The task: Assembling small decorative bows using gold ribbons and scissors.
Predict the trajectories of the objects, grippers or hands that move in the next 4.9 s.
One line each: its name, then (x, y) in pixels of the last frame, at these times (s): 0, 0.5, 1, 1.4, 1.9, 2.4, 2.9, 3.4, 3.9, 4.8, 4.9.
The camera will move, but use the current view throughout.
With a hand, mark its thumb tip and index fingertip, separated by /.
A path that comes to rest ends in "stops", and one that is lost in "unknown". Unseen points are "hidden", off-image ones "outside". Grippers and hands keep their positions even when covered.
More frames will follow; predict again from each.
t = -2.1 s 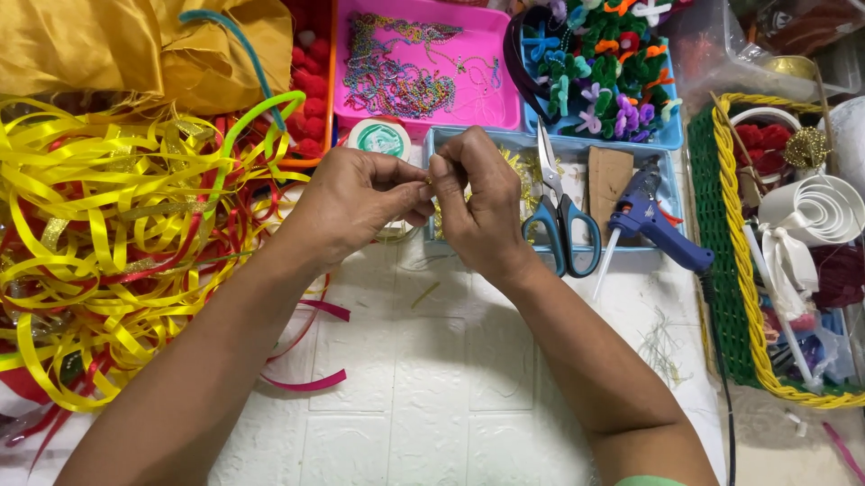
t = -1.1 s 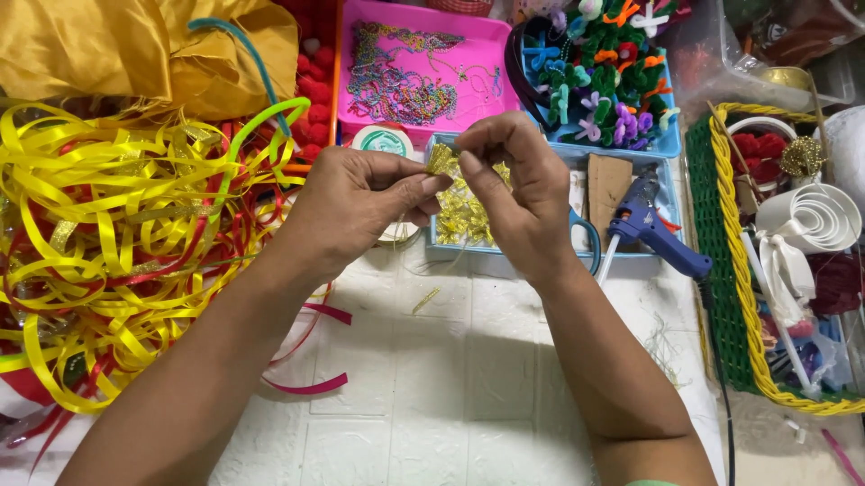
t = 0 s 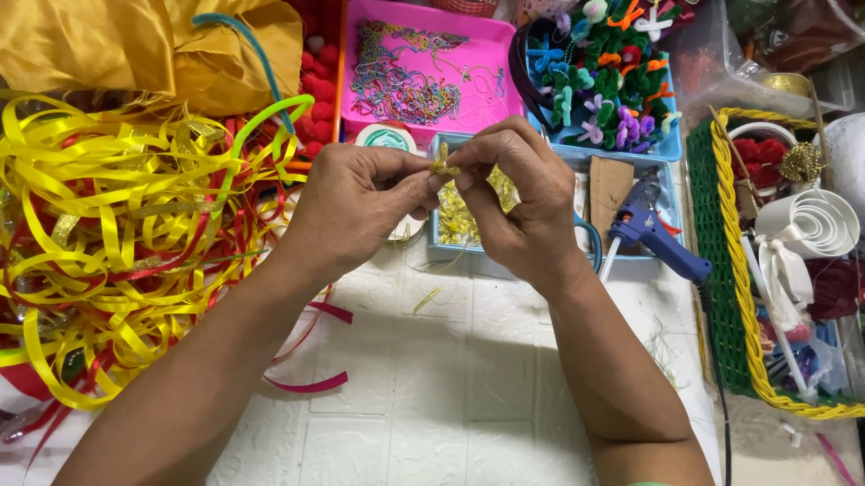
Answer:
small gold ribbon bow: (442, 162) (449, 161) (452, 166) (446, 163) (448, 166) (452, 164) (444, 155) (465, 138) (460, 147) (461, 154) (464, 154)
left hand: (439, 179)/(446, 168) (441, 180)/(451, 171) (448, 192)/(457, 186) (445, 183)/(454, 177) (445, 184)/(451, 170) (446, 182)/(454, 173) (441, 176)/(447, 164) (456, 169)/(473, 163) (446, 176)/(455, 173) (447, 174)/(457, 177) (447, 174)/(459, 179)
right hand: (464, 164)/(451, 163) (467, 158)/(457, 164) (472, 156)/(457, 159) (458, 168)/(458, 171) (467, 157)/(458, 159) (473, 153)/(458, 157) (441, 170)/(428, 153) (462, 136)/(462, 149) (452, 144)/(448, 154) (449, 160)/(447, 162) (449, 157)/(452, 163)

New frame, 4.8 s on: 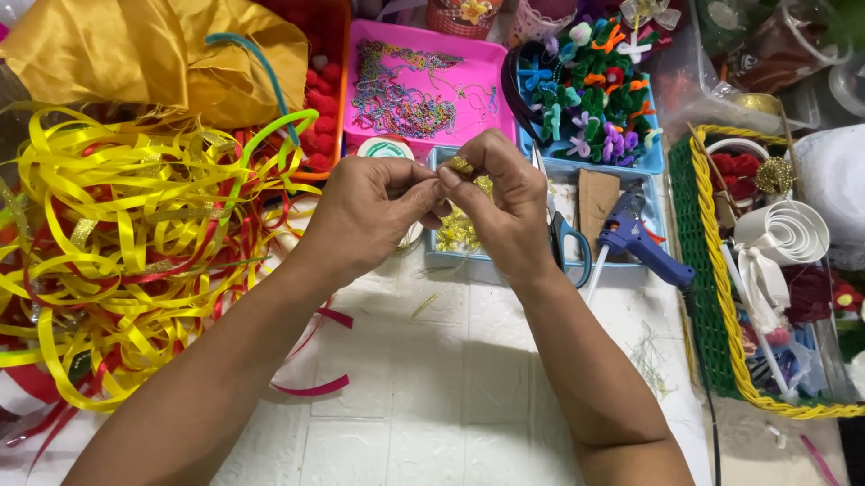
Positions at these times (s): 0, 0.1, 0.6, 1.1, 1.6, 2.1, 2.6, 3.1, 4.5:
small gold ribbon bow: (459, 166) (462, 166) (487, 152) (484, 154) (474, 164) (466, 171) (460, 179) (430, 143) (437, 147)
left hand: (446, 185)/(455, 188) (446, 185)/(457, 190) (467, 217)/(462, 189) (458, 202)/(466, 189) (469, 199)/(477, 185) (463, 192)/(478, 176) (452, 187)/(467, 177) (434, 155)/(434, 135) (443, 164)/(444, 143)
right hand: (448, 171)/(447, 173) (449, 169)/(451, 175) (470, 159)/(470, 168) (472, 158)/(465, 167) (471, 179)/(471, 179) (465, 184)/(458, 179) (457, 188)/(446, 177) (457, 166)/(435, 152) (448, 169)/(436, 188)

